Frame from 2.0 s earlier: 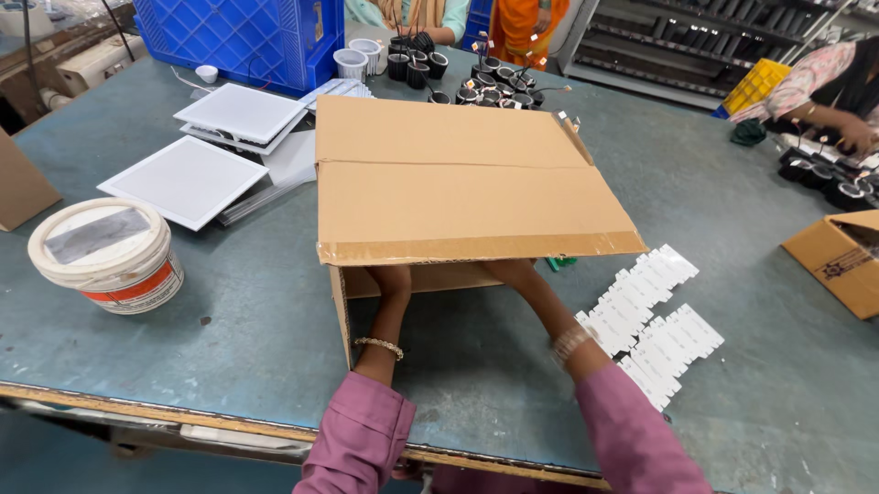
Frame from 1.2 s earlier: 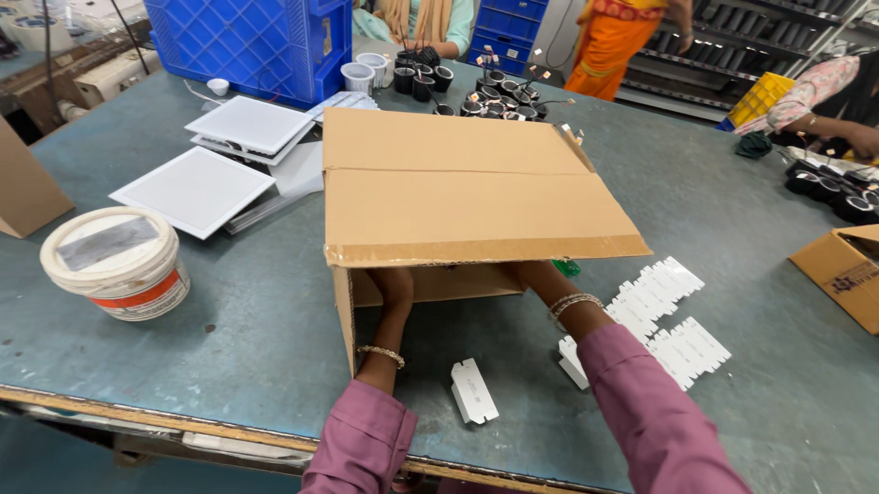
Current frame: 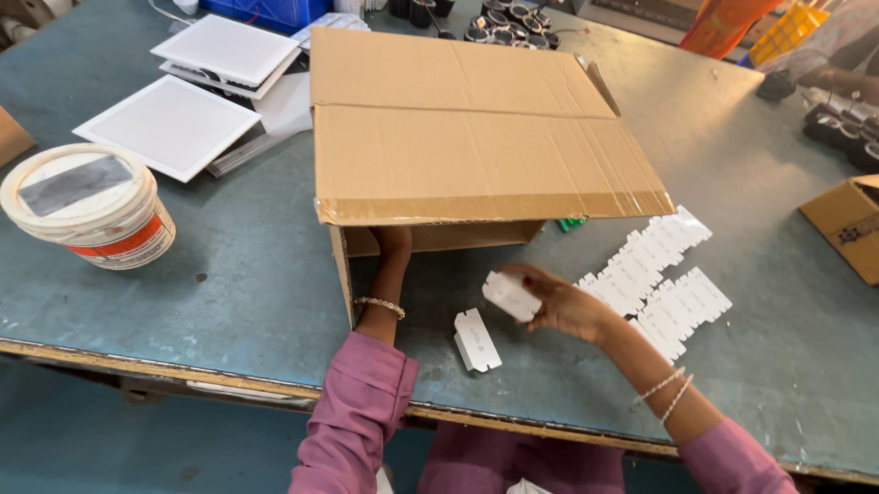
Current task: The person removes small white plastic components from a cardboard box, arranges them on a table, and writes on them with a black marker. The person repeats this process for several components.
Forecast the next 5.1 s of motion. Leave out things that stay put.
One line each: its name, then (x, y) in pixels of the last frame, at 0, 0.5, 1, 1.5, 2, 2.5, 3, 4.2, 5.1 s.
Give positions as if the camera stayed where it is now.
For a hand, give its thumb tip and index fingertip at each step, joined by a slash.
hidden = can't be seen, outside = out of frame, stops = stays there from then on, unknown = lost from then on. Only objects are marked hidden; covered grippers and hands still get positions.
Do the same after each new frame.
small white plastic component: (511, 296) (506, 338) stops
small white plastic component: hidden hidden hidden hidden (543, 299) (522, 344) stops
left hand: (394, 203)/(380, 193) (393, 204)/(376, 194) (393, 208)/(382, 199) (397, 204)/(383, 194) (401, 213)/(387, 204) (396, 213)/(385, 205) (403, 214)/(394, 207) (367, 210)/(372, 204) (378, 218)/(374, 213)
right hand: (529, 295)/(507, 267) (508, 323)/(495, 315) (495, 323)/(501, 318) (456, 216)/(455, 210) (536, 281)/(524, 279) (473, 216)/(472, 197) (499, 209)/(502, 190) (559, 343)/(587, 293) (578, 352)/(594, 282)

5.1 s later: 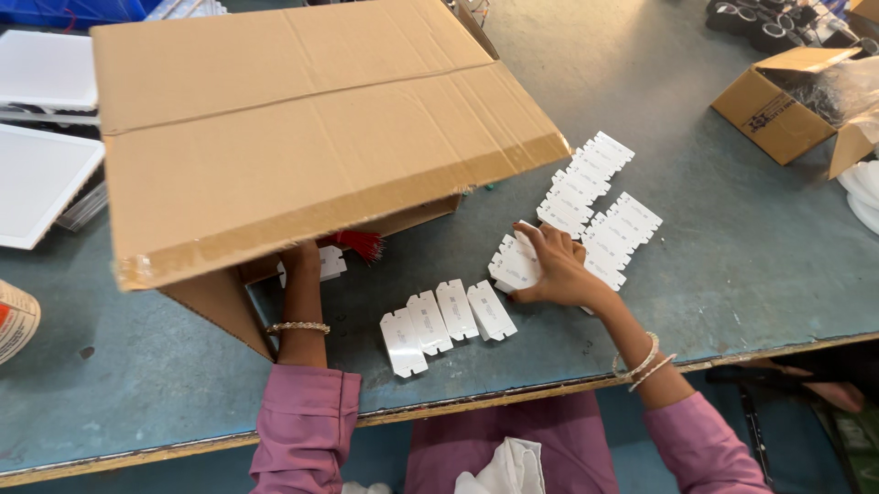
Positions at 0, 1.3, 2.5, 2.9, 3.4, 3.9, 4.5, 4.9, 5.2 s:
black marker pen: hidden hidden hidden (433, 231) (497, 250) (495, 244) (480, 233) (454, 219) (458, 221)
small white plastic component: (402, 343) (402, 343) (402, 343) (418, 357) (451, 367) (456, 368) (456, 368) (440, 362) (449, 364)
small white plastic component: (429, 322) (429, 322) (429, 322) (441, 314) (476, 332) (466, 337) (466, 337) (459, 334) (462, 331)
small white plastic component: (456, 309) (456, 309) (456, 309) (456, 309) (484, 310) (475, 302) stops
small white plastic component: (490, 310) (490, 310) (490, 310) (490, 310) (490, 310) (490, 310) (490, 292) (491, 280) (491, 280)
small white plastic component: hidden hidden (498, 302) (544, 301) (544, 301) (541, 293) (508, 274) (508, 262) (508, 262)
bunch of white plastic components: (518, 262) (328, 263) hidden hidden hidden hidden hidden hidden hidden
left hand: (294, 212)/(290, 207) (294, 206)/(276, 199) (337, 209)/(329, 199) (449, 241)/(453, 244) (492, 278)/(487, 273) (494, 283)/(481, 280) (473, 278)/(459, 277) (461, 248)/(455, 258) (462, 253)/(454, 263)
right hand: (517, 301)/(519, 227) (335, 269)/(310, 240) (472, 306)/(462, 274) (405, 375)/(391, 340) (451, 386)/(434, 345) (504, 340)/(522, 306) (503, 310)/(503, 274) (423, 386)/(421, 338) (443, 373)/(428, 337)

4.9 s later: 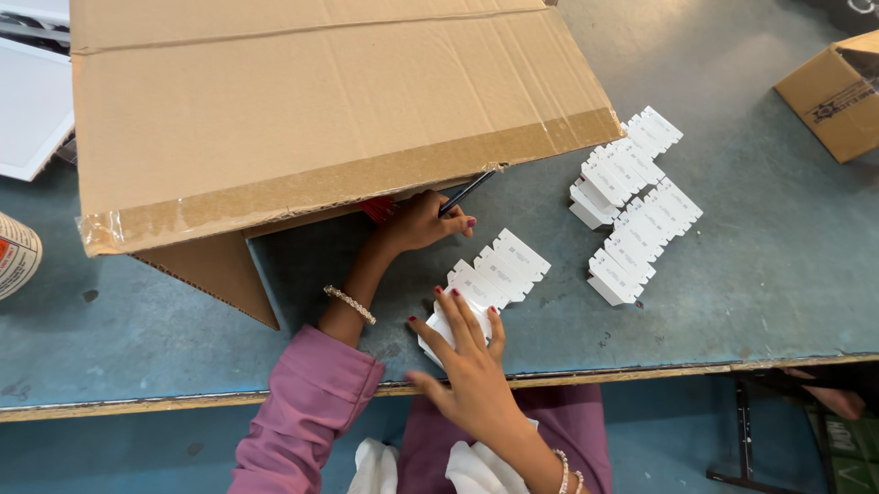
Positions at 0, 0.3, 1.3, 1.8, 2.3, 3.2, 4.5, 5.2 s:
black marker pen: (467, 191) (472, 193) (518, 316) (503, 356) (498, 348) (495, 349) (491, 349) (507, 328)
small white plastic component: (437, 346) (445, 348) (434, 325) stops
small white plastic component: (460, 317) (463, 313) (447, 299) stops
left hand: (471, 224)/(464, 233) (472, 229)/(462, 239) (439, 314)/(429, 313) (442, 314)/(427, 308) (441, 315)/(428, 307) (441, 313)/(430, 308) (441, 312)/(428, 306) (439, 300)/(434, 305)
right hand: (415, 371)/(418, 320) (438, 358)/(426, 320) (493, 317)/(486, 321) (456, 338)/(457, 325) (446, 332)/(452, 331) (446, 331)/(454, 328) (443, 322)/(455, 322) (456, 310)/(463, 306)

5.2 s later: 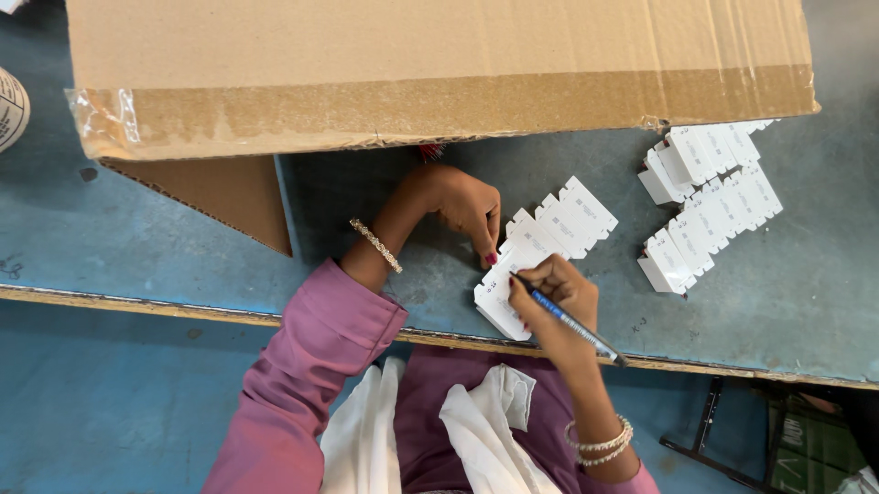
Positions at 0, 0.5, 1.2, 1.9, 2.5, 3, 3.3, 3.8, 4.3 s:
black marker pen: (567, 318) (561, 303) (558, 305) (560, 301) (557, 301) (578, 282) (576, 256) (572, 258) (568, 259)
left hand: (488, 263)/(478, 265) (490, 257)/(481, 264) (490, 257)/(481, 265) (490, 258)/(481, 266) (489, 256)/(482, 266) (503, 222)/(497, 223) (506, 215)/(503, 210) stops
right hand: (510, 283)/(519, 280) (506, 271)/(516, 268) (506, 266)/(520, 269) (507, 263)/(520, 266) (509, 261)/(521, 265) (521, 245)/(533, 246) (519, 228)/(527, 225) stops

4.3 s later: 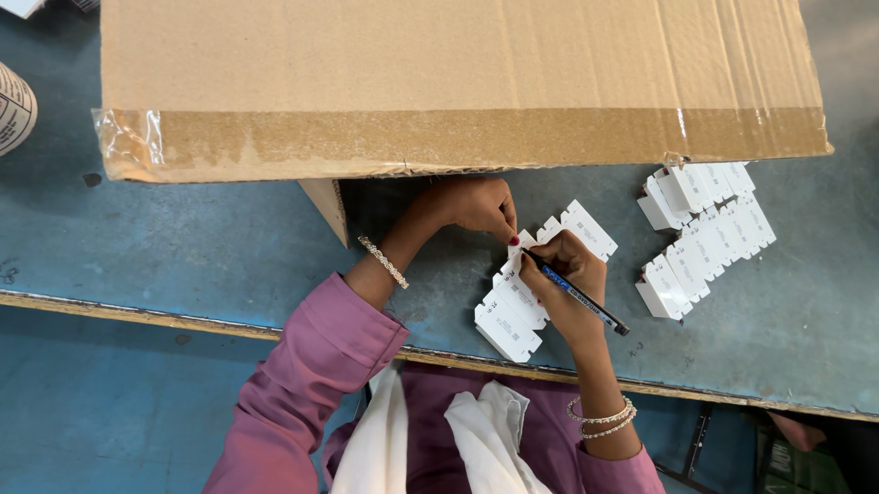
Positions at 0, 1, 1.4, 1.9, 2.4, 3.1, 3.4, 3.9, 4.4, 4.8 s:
black marker pen: (574, 291) (578, 293) (578, 291) (619, 278) (610, 273) stops
left hand: (510, 246)/(510, 238) (512, 247)/(511, 239) (512, 248)/(511, 239) (532, 221)/(530, 220) (542, 228)/(536, 224) stops
right hand: (523, 258)/(532, 257) (527, 254)/(538, 256) (528, 253)/(538, 256) (563, 242)/(569, 245) (556, 243)/(564, 244) (555, 243)/(566, 243) (557, 241)/(567, 243) stops

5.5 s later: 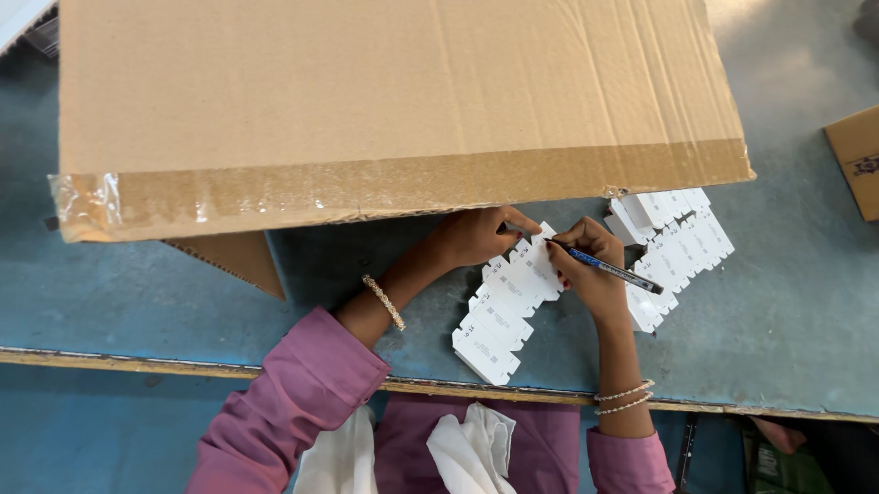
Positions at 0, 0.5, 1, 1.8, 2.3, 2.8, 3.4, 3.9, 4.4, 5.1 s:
black marker pen: (606, 266) (600, 269) (599, 269) (598, 269) (594, 270) (610, 271) (625, 301) (606, 297) (580, 240) (563, 204)
left hand: (514, 241)/(536, 231) (511, 240)/(535, 230) (512, 241)/(535, 233) (510, 240)/(538, 231) (508, 241)/(533, 232) (512, 235)/(534, 226) (535, 262)/(575, 211) (553, 272)/(594, 221) (564, 245)/(575, 185) (539, 224)/(542, 168)
right hand: (550, 244)/(557, 247) (548, 244)/(557, 247) (548, 242)/(558, 246) (548, 238)/(559, 245) (548, 238)/(559, 246) (561, 238)/(567, 244) (582, 258)/(570, 261) (594, 253)/(555, 253) (536, 277)/(573, 223) (457, 396)/(512, 306)

